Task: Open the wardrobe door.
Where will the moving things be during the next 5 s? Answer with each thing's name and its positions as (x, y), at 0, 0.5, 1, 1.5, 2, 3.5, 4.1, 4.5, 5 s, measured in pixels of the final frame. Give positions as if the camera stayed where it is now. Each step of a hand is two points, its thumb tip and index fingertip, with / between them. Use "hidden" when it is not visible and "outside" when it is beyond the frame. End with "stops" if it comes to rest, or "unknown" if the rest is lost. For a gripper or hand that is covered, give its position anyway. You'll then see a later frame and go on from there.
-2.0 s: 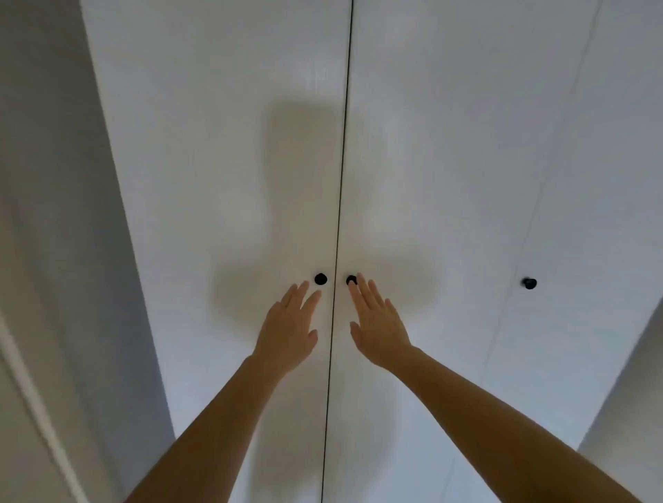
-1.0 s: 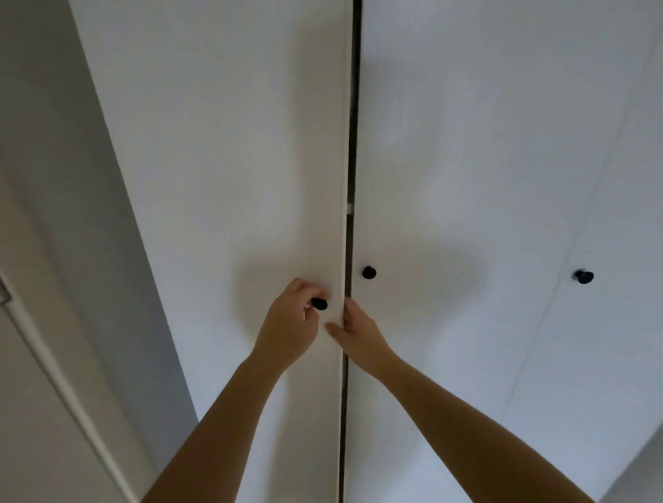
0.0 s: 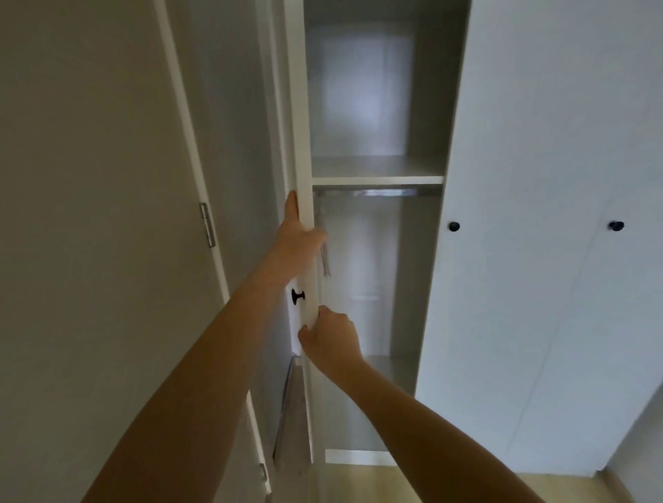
white wardrobe door: (295, 254) (258, 251) (267, 240) (269, 223) (269, 223) hidden hidden hidden hidden
white wardrobe door: (523, 218) (523, 218) (523, 218) (523, 218) (521, 207) (652, 239) outside outside outside
left hand: (319, 230)/(303, 201) (243, 243)/(243, 236) (256, 268)/(226, 223) (404, 268)/(389, 233) (450, 253)/(441, 235) outside/(629, 300) outside outside outside
right hand: (306, 326)/(310, 323) (231, 325)/(237, 333) (315, 321)/(315, 300) (458, 251)/(460, 238) (461, 233)/(449, 222) outside outside outside outside

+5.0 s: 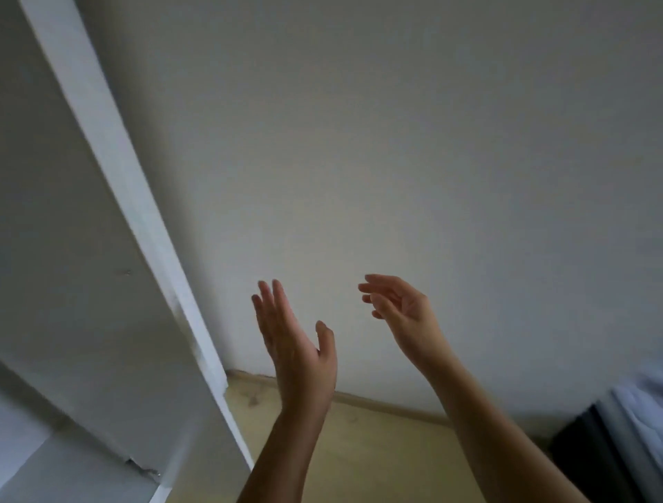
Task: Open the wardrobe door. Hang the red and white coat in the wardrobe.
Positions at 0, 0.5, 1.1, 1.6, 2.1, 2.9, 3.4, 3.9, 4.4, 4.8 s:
light blue patterned fleece garment: hidden outside outside outside outside outside outside (571, 347) stops
left hand: (318, 319)/(273, 282) outside outside outside outside outside outside outside outside outside
right hand: (373, 296)/(365, 279) outside outside outside outside outside outside outside outside outside

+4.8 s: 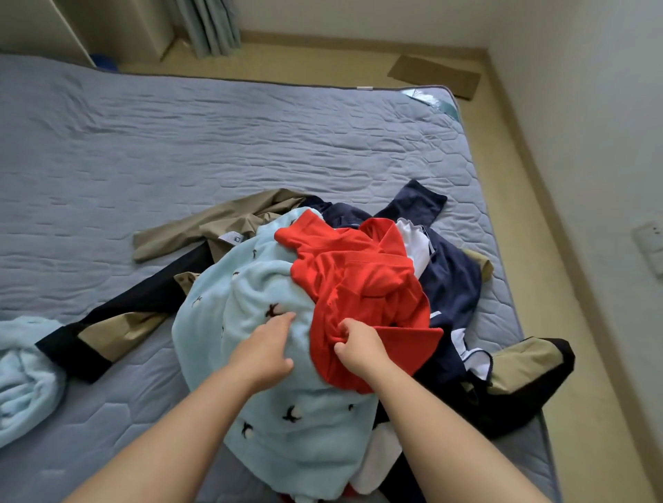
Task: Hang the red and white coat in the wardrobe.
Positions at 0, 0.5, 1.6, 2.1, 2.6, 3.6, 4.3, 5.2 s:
red garment: (363, 296) (306, 315) (41, 229) (41, 229) (41, 229) hidden hidden hidden
light blue patterned fleece garment: (275, 358) (275, 358) (287, 325) (286, 331) (171, 313) (100, 220) stops
navy garment with white stripes: (440, 358) (440, 358) (440, 358) (440, 358) (440, 358) (440, 358) (440, 358) (218, 386)
left hand: (292, 355)/(294, 306) (278, 263)/(296, 267) (190, 352)/(195, 332) (203, 285)/(221, 282) outside outside/(10, 248) (298, 338)/(310, 301) (145, 412)/(141, 373)
right hand: (339, 342)/(334, 329) (330, 342)/(334, 292) (286, 338)/(303, 303) (283, 299)/(290, 258) (220, 224)/(195, 233) (156, 270)/(167, 262) (361, 370)/(347, 326) (286, 381)/(280, 369)

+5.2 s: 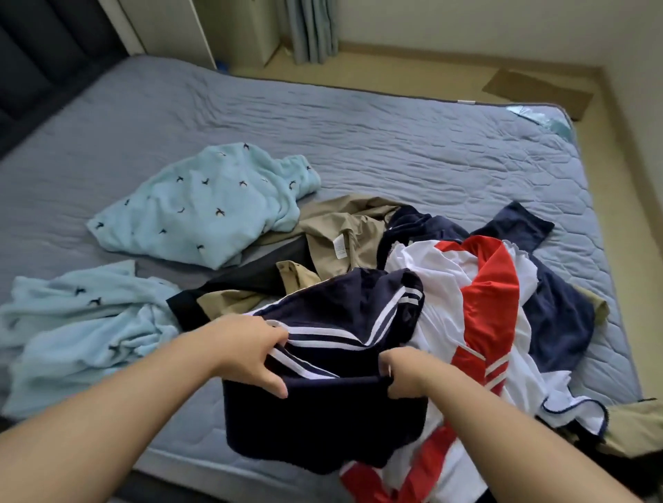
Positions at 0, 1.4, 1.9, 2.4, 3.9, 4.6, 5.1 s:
navy garment with white stripes: (326, 373) (155, 334) stops
red and white coat: (466, 342) (437, 359) (473, 374) (551, 408) hidden hidden hidden
left hand: (287, 383)/(279, 347) (359, 377)/(365, 377) (433, 384)/(448, 345) (487, 359)/(482, 366) unknown
right hand: (392, 384)/(384, 371) (448, 392)/(473, 352) (444, 444)/(431, 435) (469, 406)/(476, 383) unknown

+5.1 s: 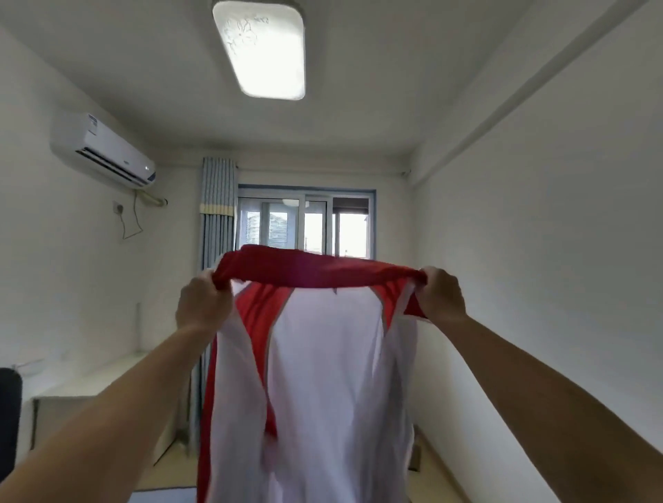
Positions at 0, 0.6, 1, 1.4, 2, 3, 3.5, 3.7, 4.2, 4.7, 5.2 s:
red and white coat: (316, 389) (314, 426) (312, 431) (320, 434) (334, 497) outside outside outside outside outside outside
left hand: (227, 280)/(225, 286) (246, 319)/(252, 315) (264, 330)/(263, 330) (273, 315)/(273, 323) (297, 361)/(294, 365) outside outside outside outside outside outside
right hand: (416, 277)/(414, 286) (389, 316)/(386, 322) (385, 320)/(377, 325) (380, 309)/(375, 309) (376, 369)/(369, 364) outside outside outside outside outside outside

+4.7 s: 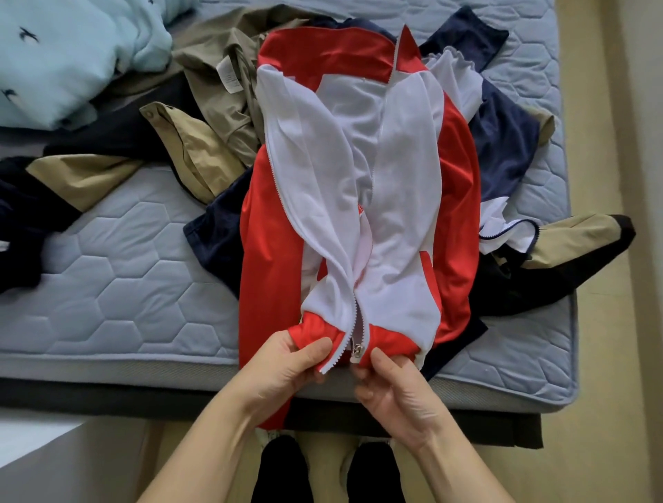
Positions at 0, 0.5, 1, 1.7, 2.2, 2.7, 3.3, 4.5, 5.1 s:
red and white coat: (360, 207) (369, 205) (372, 201) (373, 205) (372, 204) (371, 195) (369, 195) (372, 197) (356, 235)
left hand: (340, 352)/(347, 352) (357, 325)/(351, 336) (368, 308)/(366, 318) (370, 311)/(365, 327) (376, 316)/(366, 335) (364, 334)/(339, 359) (352, 331)/(321, 363) (376, 255)/(371, 248) (290, 297)/(298, 290)
right hand: (371, 357)/(359, 343) (386, 358)/(369, 342) (385, 345)/(372, 333) (386, 353)/(375, 336) (382, 338)/(391, 335) (361, 371)/(370, 373) (381, 348)/(384, 362) (426, 217)/(412, 214) (442, 226)/(439, 215)

